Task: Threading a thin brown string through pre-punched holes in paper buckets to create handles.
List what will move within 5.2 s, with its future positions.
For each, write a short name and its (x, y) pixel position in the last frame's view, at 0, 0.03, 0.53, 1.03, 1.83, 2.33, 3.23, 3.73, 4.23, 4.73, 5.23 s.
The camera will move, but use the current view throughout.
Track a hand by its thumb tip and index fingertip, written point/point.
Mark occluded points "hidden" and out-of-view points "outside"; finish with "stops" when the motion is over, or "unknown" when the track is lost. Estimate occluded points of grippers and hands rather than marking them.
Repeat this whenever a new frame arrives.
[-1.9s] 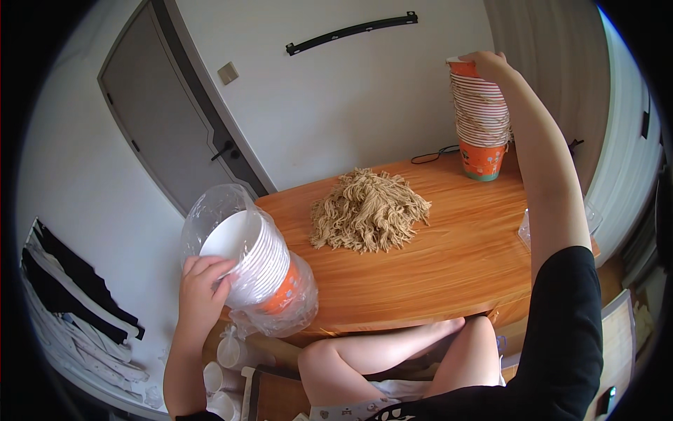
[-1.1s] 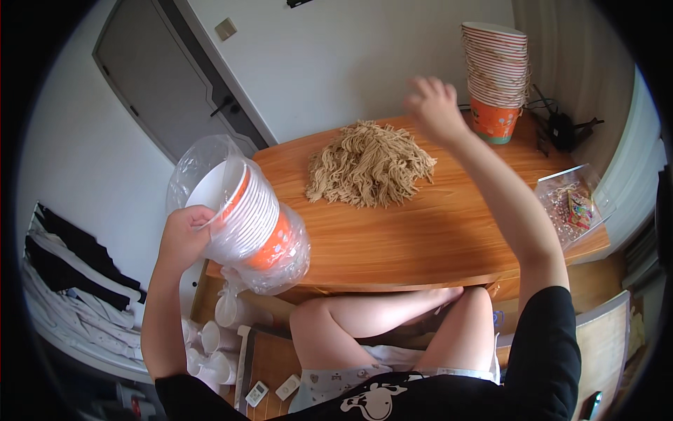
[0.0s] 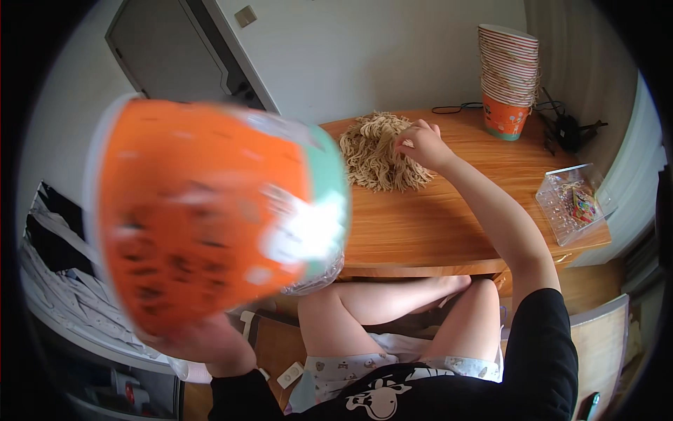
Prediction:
orange paper bucket: (216, 210) (260, 215) (397, 233) (410, 226) (422, 230) (434, 210) (424, 230) (434, 249) (435, 247) (442, 265) (446, 252)
stack of paper buckets in plastic sleeve: (318, 274) (318, 274) (318, 274) (318, 274) (274, 192) (299, 200) stops
thin brown string: hidden hidden (495, 174) (458, 312) (464, 286) (458, 288) (474, 306) (494, 291) (497, 293) (540, 267) (565, 249)
left hand: (159, 303)/(135, 290) (195, 309)/(169, 297) (390, 288)/(387, 285) (403, 275)/(396, 257) (309, 229)/(253, 224) (421, 261)/(361, 197) (438, 281)/(381, 209) (424, 300)/(399, 223) (426, 303)/(397, 224) (422, 318)/(411, 234) (428, 307)/(409, 223)
right hand: (402, 150)/(402, 148) (404, 151)/(404, 149) (501, 165)/(499, 166) (468, 308)/(474, 301) (458, 263)/(466, 238) (450, 257)/(455, 219) (486, 271)/(515, 241) (469, 296)/(477, 269) (476, 303)/(473, 282) (482, 318)/(472, 310) (482, 306)/(482, 299)

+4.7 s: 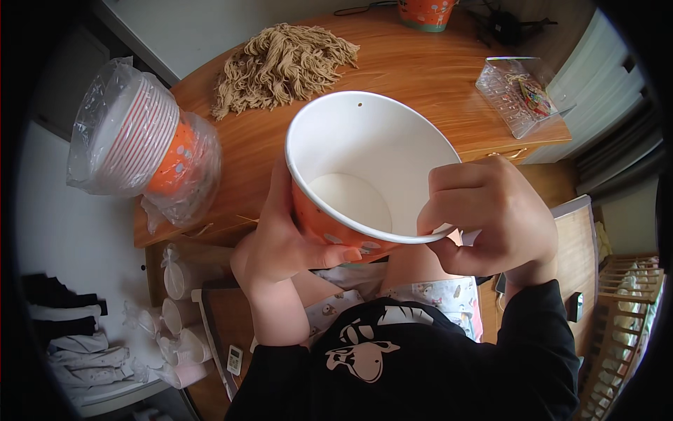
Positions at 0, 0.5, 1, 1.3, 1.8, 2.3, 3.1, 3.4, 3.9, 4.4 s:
orange paper bucket: (368, 174) (371, 154) (346, 111) stops
thin brown string: (510, 160) (531, 139) (543, 127) (549, 125) (550, 142) (544, 144) hidden outside (386, 365) (342, 301)
left hand: (358, 256)/(316, 142) (364, 237)/(311, 129) (302, 173)/(263, 114) (140, 398)/(180, 405) (161, 404)/(175, 413) outside unknown
right hand: (446, 239)/(429, 231) (443, 223)/(441, 213) (531, 73)/(527, 68) (537, 80)/(534, 71) (544, 92)/(544, 87) (533, 110)/(528, 93) unknown

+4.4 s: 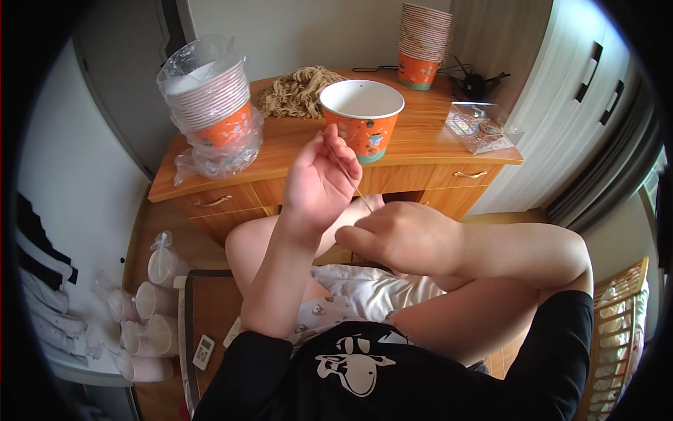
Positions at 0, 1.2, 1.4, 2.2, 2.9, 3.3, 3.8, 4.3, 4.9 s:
thin brown string: (355, 187) (390, 196) (394, 190) (390, 163) (384, 165) (371, 143) (355, 141) (348, 146) (348, 142)
left hand: (321, 136)/(332, 126) (302, 119)/(381, 84) (344, 123)/(368, 87) (372, 156)/(370, 196) (380, 167)/(385, 179) (365, 146)/(360, 153) (351, 147)/(350, 150) (354, 142)/(354, 146) (357, 141)/(349, 139)
right hand: (370, 253)/(359, 244) (397, 199)/(411, 168) (402, 184)/(419, 152) (406, 165)/(405, 158) (391, 170)/(390, 159) (378, 145)/(381, 131) (384, 137)/(378, 126) (385, 125)/(378, 116) (369, 128)/(364, 127)

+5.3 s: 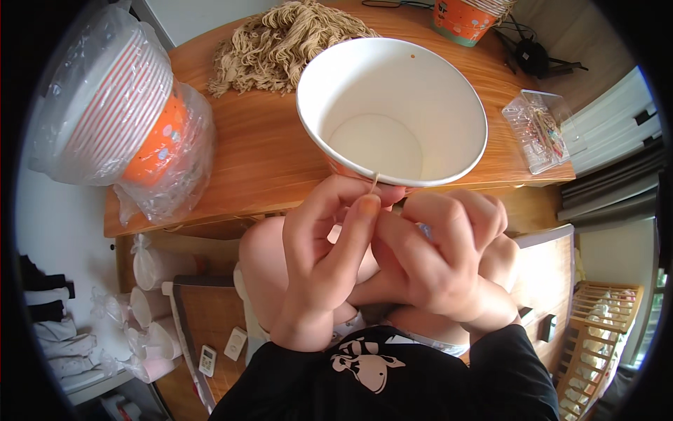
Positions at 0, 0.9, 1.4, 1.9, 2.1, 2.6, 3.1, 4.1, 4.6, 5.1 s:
thin brown string: (374, 185) (385, 213) (383, 204) (385, 204) (389, 201) (364, 206) (360, 208) (371, 206) stops
left hand: (364, 201)/(383, 194) (381, 217)/(382, 197) (382, 228)/(381, 204) (381, 227)/(384, 201) (383, 226)/(382, 203) (367, 217)/(360, 201) (363, 218)/(356, 203) (363, 219)/(356, 210) (365, 219)/(366, 207) (357, 211)/(357, 202)
right hand: (381, 232)/(383, 218) (399, 249)/(418, 251) (389, 242)/(425, 239) (401, 227)/(441, 235) (407, 218)/(447, 233) (363, 241)/(376, 223) (383, 202)/(393, 221) (386, 204)/(420, 216) (389, 212)/(409, 227) (398, 211)/(392, 214)

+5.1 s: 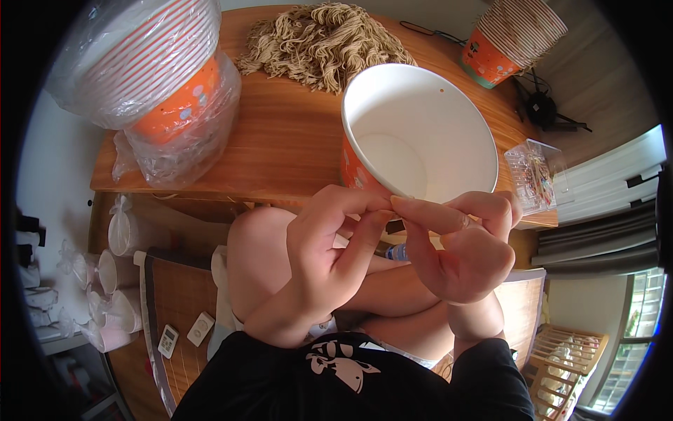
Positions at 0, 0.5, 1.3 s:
thin brown string: (394, 210) (397, 205) (410, 208)
right hand: (415, 223)/(415, 224) (422, 219)/(429, 246) (417, 212)/(453, 230)

